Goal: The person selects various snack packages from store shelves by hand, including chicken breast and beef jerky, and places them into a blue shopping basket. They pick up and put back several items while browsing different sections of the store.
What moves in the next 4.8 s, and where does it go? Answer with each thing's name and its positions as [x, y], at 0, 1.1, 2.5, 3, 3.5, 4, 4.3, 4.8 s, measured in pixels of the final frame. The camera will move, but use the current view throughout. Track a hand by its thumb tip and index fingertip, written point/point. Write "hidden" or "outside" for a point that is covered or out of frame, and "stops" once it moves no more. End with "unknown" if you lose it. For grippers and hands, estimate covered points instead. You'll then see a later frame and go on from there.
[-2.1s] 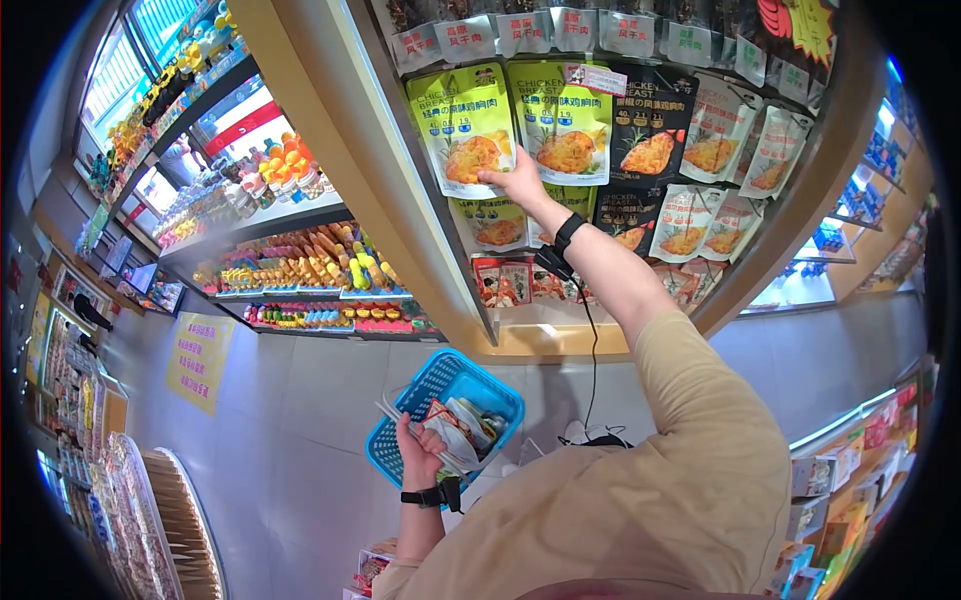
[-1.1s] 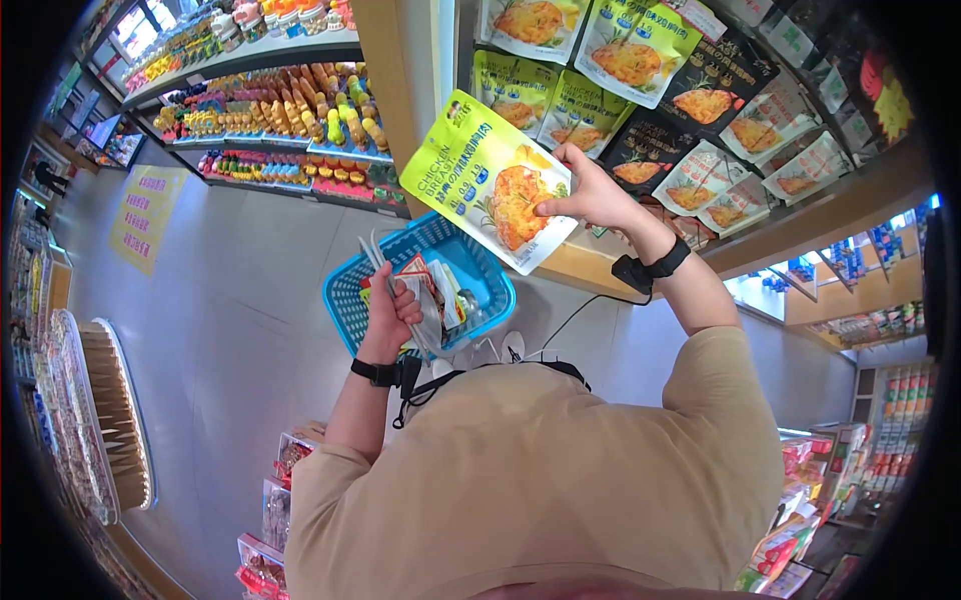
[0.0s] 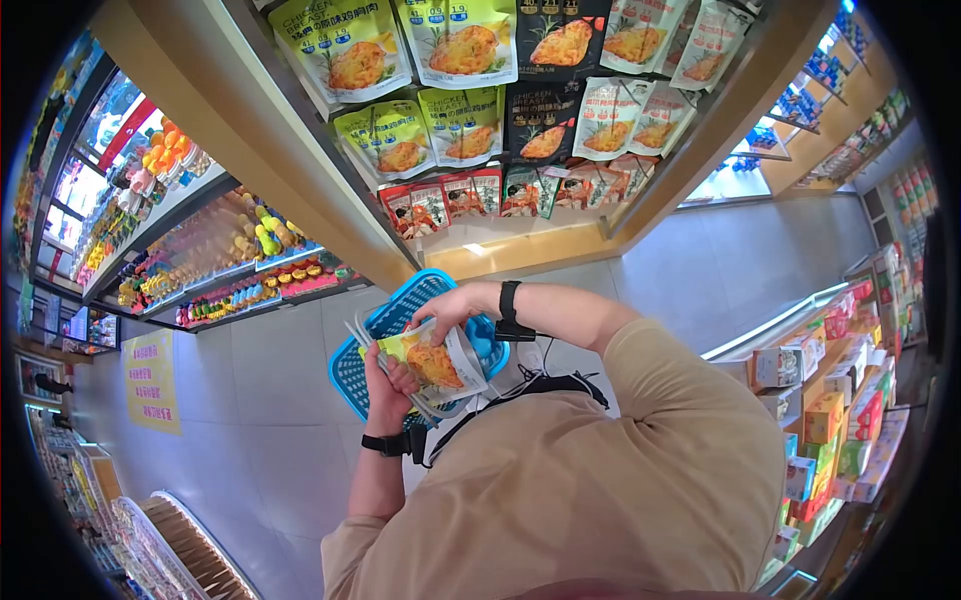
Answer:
blue shopping basket: [413, 345] [442, 336] [427, 346] [430, 342] [439, 327] [448, 288] [435, 287] [413, 288]
green chicken breast pouch: [432, 364] [465, 363] [432, 374] [438, 377] [450, 362] hidden hidden hidden
left hand: [373, 342]/[388, 369] [411, 325]/[422, 353] [368, 345]/[382, 366] [370, 350]/[388, 368] [379, 338]/[397, 359] [386, 295]/[405, 307] [380, 289]/[400, 299] [367, 286]/[390, 294]
right hand: [437, 350]/[417, 334] [444, 346]/[430, 336] [648, 143]/[654, 148] [660, 140]/[660, 145] [716, 62]/[717, 65] outside outside unknown

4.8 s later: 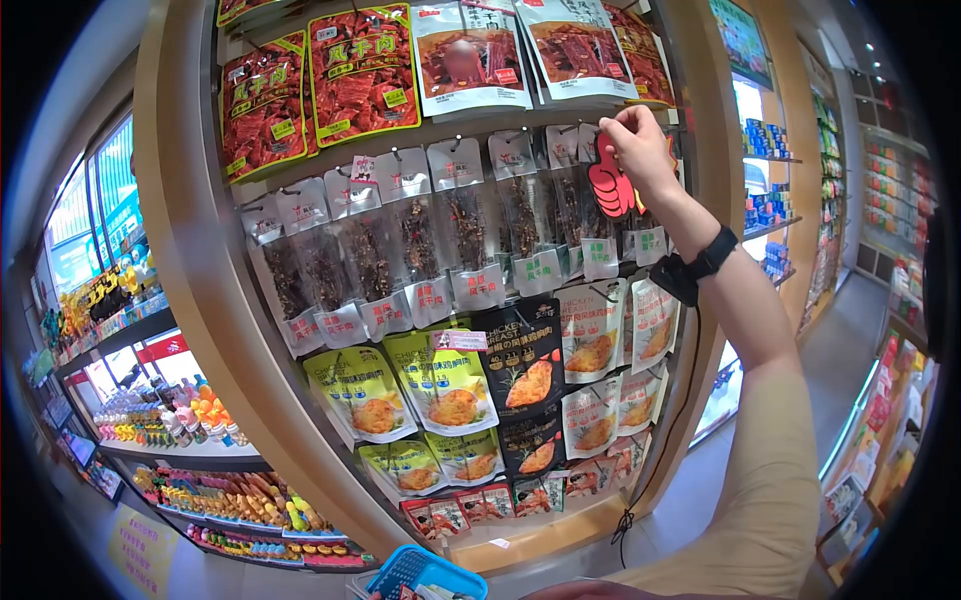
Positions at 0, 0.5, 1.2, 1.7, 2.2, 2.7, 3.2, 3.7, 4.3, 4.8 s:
blue shopping basket: [426, 582] [424, 578] [427, 583] [420, 594] outside outside outside outside outside outside
white and red beef jerky pouch: [574, 45] [571, 44] [582, 37] [601, 17] [581, 58] [485, 543] [436, 597] outside outside [437, 593]
left hand: [386, 577]/[406, 585] [381, 572]/[404, 579] [374, 574]/[402, 578] [368, 582]/[399, 585] [356, 597]/[391, 596] [372, 595]/outside [369, 599]/outside outside outside outside
right hand: [606, 120]/[617, 127] [605, 61]/[603, 87] [606, 59]/[604, 69] [628, 10]/[613, 11] [640, 70]/[618, 62] [535, 509]/[530, 491] [464, 581]/[469, 569] outside [468, 586]/[477, 570] [450, 599]/[454, 584]

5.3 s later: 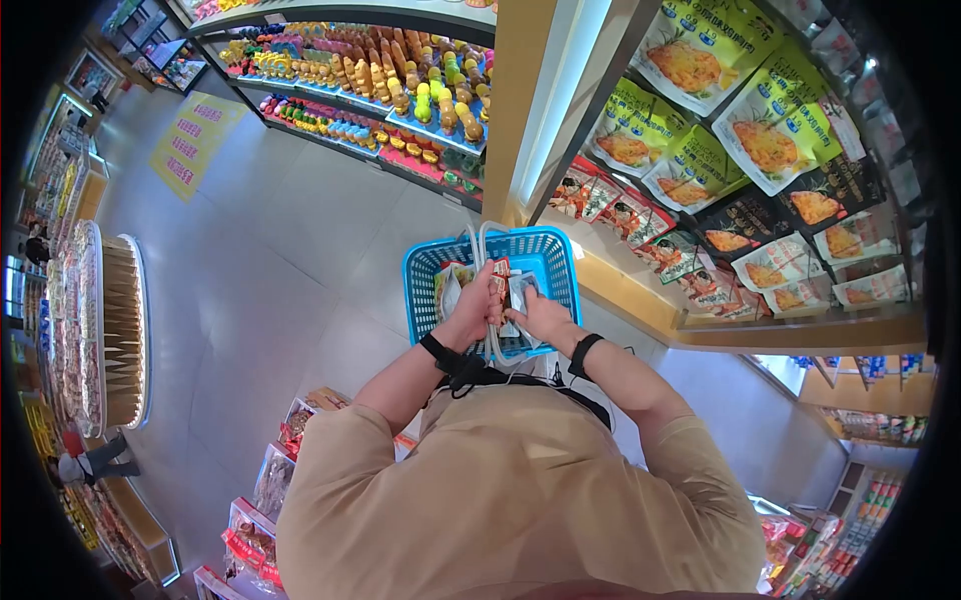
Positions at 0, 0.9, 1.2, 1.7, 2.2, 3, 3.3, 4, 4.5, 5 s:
blue shopping basket: [491, 292] [430, 295] [397, 304] [374, 328] [376, 345] [373, 352] [371, 355] [369, 355] [363, 329] [391, 305]
green chicken breast pouch: [451, 288] hidden hidden hidden hidden hidden hidden hidden hidden [358, 310]
white and red beef jerky pouch: [520, 297] [458, 291] [416, 291] [389, 330] [389, 341] [390, 343] [388, 342] [389, 341] [393, 322] [425, 304]
left hand: [489, 261]/[487, 291] [401, 264]/[403, 275] [364, 294]/[368, 297] [341, 337]/[352, 338] [339, 351]/[348, 352] [345, 356]/[353, 358] [347, 356]/[355, 358] [342, 347]/[351, 353] [344, 319]/[348, 334] [377, 280]/[382, 306]
right hand: [510, 312]/[532, 294] [674, 316]/[682, 318] [719, 288]/[726, 288] [826, 129]/[846, 131] [813, 2]/[785, 6] [813, 9]/[796, 12] [816, 11]/[802, 10] unknown

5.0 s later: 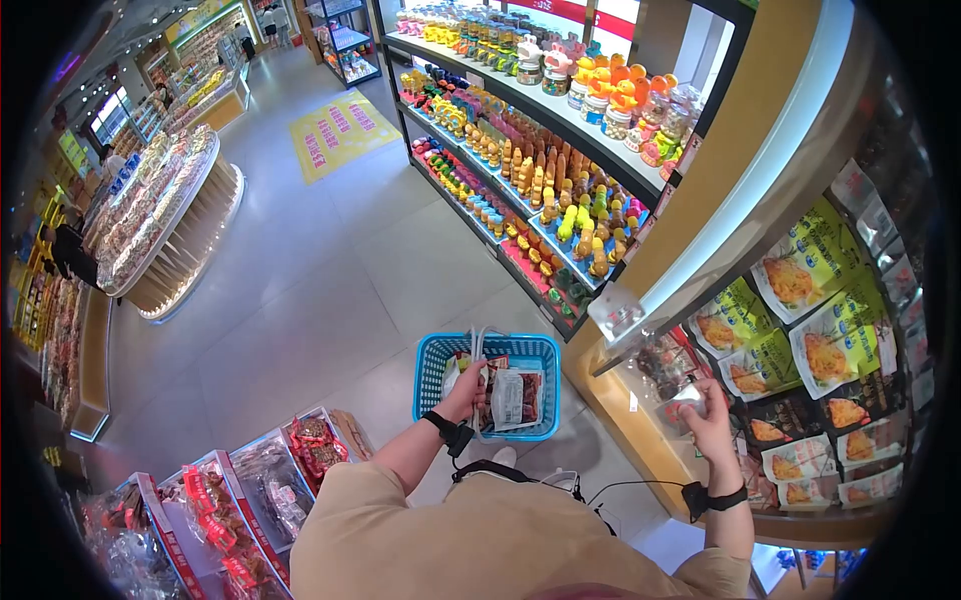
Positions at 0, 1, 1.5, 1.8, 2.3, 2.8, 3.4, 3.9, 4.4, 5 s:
blue shopping basket: [486, 385] [534, 395] [534, 401] [550, 403] [578, 409] [581, 411] [603, 430] [606, 436] [600, 439] [609, 442]
green chicken breast pouch: [456, 375] [504, 381] [504, 385] [518, 386] [560, 398] [564, 403] [583, 422] [589, 429] [584, 432] [594, 432]
white and red beef jerky pouch: [515, 397] [555, 415] [556, 415] [567, 421] [592, 426] [596, 426] [610, 445] [610, 453] [606, 455] [615, 459]
narrow clear jerky packet: [652, 355] [571, 387] [562, 380] [555, 386] [608, 391] hidden hidden hidden hidden hidden
black chicken breast pouch: [778, 421] [778, 421] [778, 421] [778, 421] [778, 421] [778, 421] [778, 421] [773, 418] [772, 433] [782, 457]
left hand: [485, 360]/[478, 382] [523, 363]/[525, 394] [528, 369]/[527, 401] [539, 375]/[535, 406] [555, 370]/[547, 401] [566, 372]/[552, 393] [591, 384]/[573, 405] [603, 391]/[581, 410] [597, 393]/[577, 411] [611, 394]/[590, 411]
right hand: [683, 407]/[691, 389] [610, 402]/[608, 391] [587, 396]/[579, 386] [570, 396]/[567, 389] [627, 396]/[634, 393] [767, 452]/[764, 460] [776, 440]/[766, 439] [770, 436]/[749, 434] [756, 455]/[750, 446] [764, 482]/[762, 468]

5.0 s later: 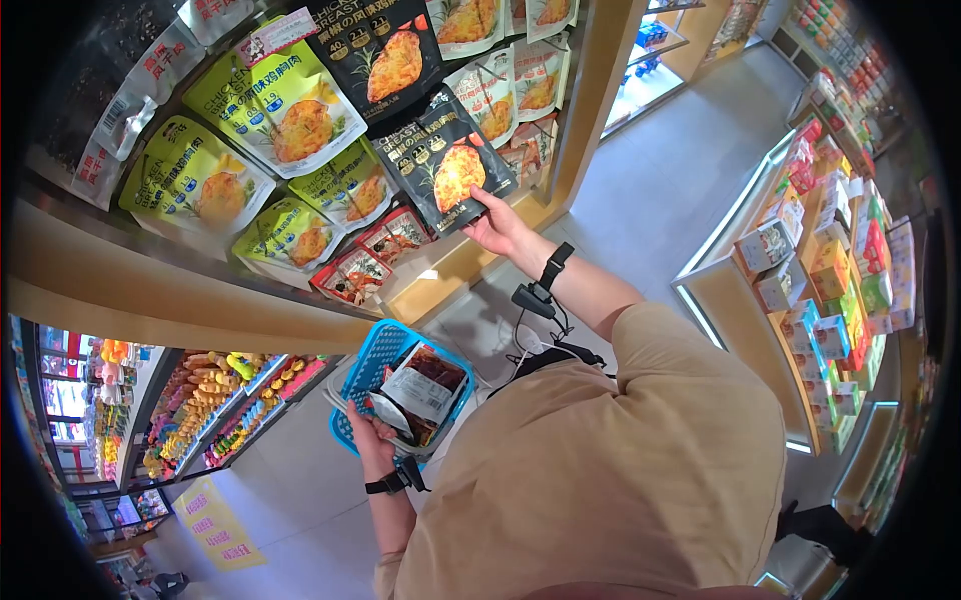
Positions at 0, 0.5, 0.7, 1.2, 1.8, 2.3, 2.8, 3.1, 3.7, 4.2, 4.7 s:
blue shopping basket: [402, 393] [404, 378] [407, 373] [482, 362] [572, 356] [527, 332] [479, 336] [473, 334] [481, 333] [490, 307] [492, 322]
green chicken breast pouch: [389, 414] [389, 397] [391, 389] [458, 369] [553, 365] hidden hidden hidden hidden hidden [465, 337]
white and red beef jerky pouch: [425, 382] [427, 370] [433, 364] [505, 363] [582, 366] [540, 341] [490, 337] [481, 339] [495, 336] [499, 310] [506, 317]
black chicken breast pouch: [444, 162] [482, 205] [499, 279] [543, 332] [582, 337] [564, 326] [515, 319] [498, 312] [510, 309] [522, 287] [525, 295]
white chicken breast pouch: [486, 96] [486, 96] [486, 96] [486, 96] [486, 96] [486, 96] [486, 96] [479, 104] [504, 120] [544, 160] [553, 285]
left hand: [347, 401]/[366, 420] [351, 385]/[372, 404] [361, 375]/[381, 397] [432, 350]/[442, 379] [541, 336]/[545, 365] [493, 318]/[500, 346] [444, 328]/[456, 353] [434, 343]/[451, 364] [443, 339]/[459, 358] [454, 309]/[470, 331] [468, 307]/[490, 325]
right hand: [474, 187]/[459, 187] [531, 230]/[514, 228] [549, 279]/[540, 272] [546, 350]/[553, 333] [564, 352]/[576, 334] [572, 278]/[575, 271] [541, 135]/[538, 151] [511, 120]/[504, 135] [531, 159]/[521, 155] [588, 195]/[571, 191] [584, 266]/[574, 267]

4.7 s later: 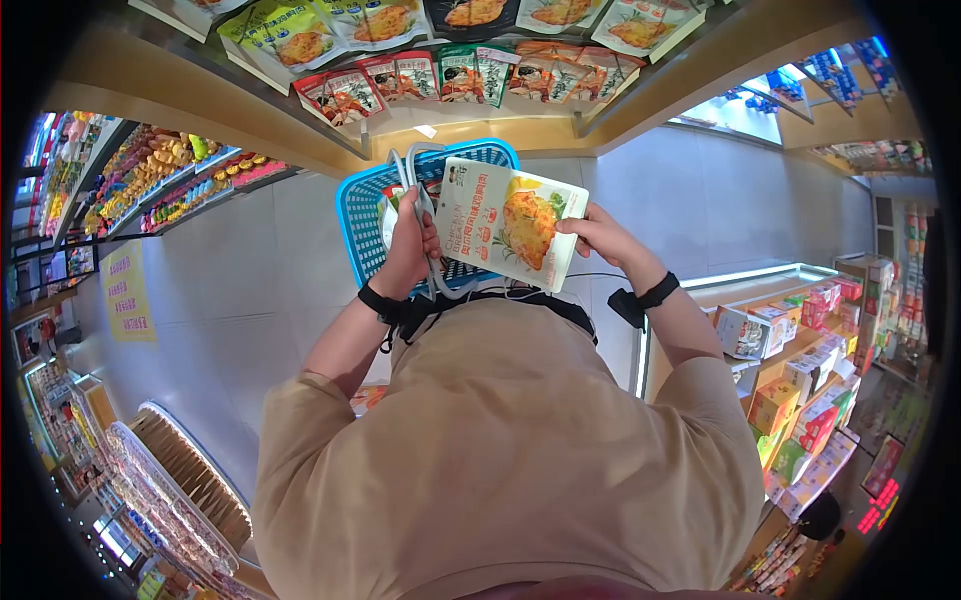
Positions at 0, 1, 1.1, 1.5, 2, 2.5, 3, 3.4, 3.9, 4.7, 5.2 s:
blue shopping basket: [428, 219] [429, 232] [430, 232] [446, 231] [457, 228] [446, 215] [449, 218] [455, 224] [441, 226] [427, 232] [451, 257]
green chicken breast pouch: [390, 219] [383, 237] [384, 236] [390, 234] [411, 226] hidden hidden hidden hidden hidden hidden
white and red beef jerky pouch: [446, 222] [451, 249] [452, 249] [466, 248] [475, 242] [454, 226] [451, 227] [457, 233] [448, 236] [437, 244] hidden
black chicken breast pouch: [480, 212] [475, 235] [476, 235] [492, 242] [503, 233] [484, 211] [472, 212] [480, 218] [470, 215] [463, 224] hidden
white chicken breast pouch: [510, 223] [492, 193] [482, 194] [430, 189] [455, 184] [453, 171] [449, 172] [459, 178] [441, 183] [424, 194] hidden
orange snack pouch: hidden hidden hidden hidden [570, 78] [570, 78] [570, 78] [560, 78] [557, 103] [582, 149] [512, 238]
left hand: [412, 189]/[425, 221] [404, 207]/[417, 241] [405, 208]/[419, 243] [426, 210]/[435, 245] [427, 202]/[437, 238] [395, 202]/[406, 233] [387, 218]/[402, 244] [394, 224]/[407, 250] [384, 225]/[402, 250] [379, 226]/[395, 255] [416, 208]/[423, 244]
right hand: [560, 225]/[552, 218] [567, 202]/[557, 186] [557, 204]/[546, 190] [492, 199]/[477, 188] [507, 194]/[496, 174] [591, 103]/[603, 104] [577, 87]/[581, 75] [556, 95]/[561, 83] [567, 112]/[565, 108] [596, 156]/[594, 147] [530, 225]/[535, 210]

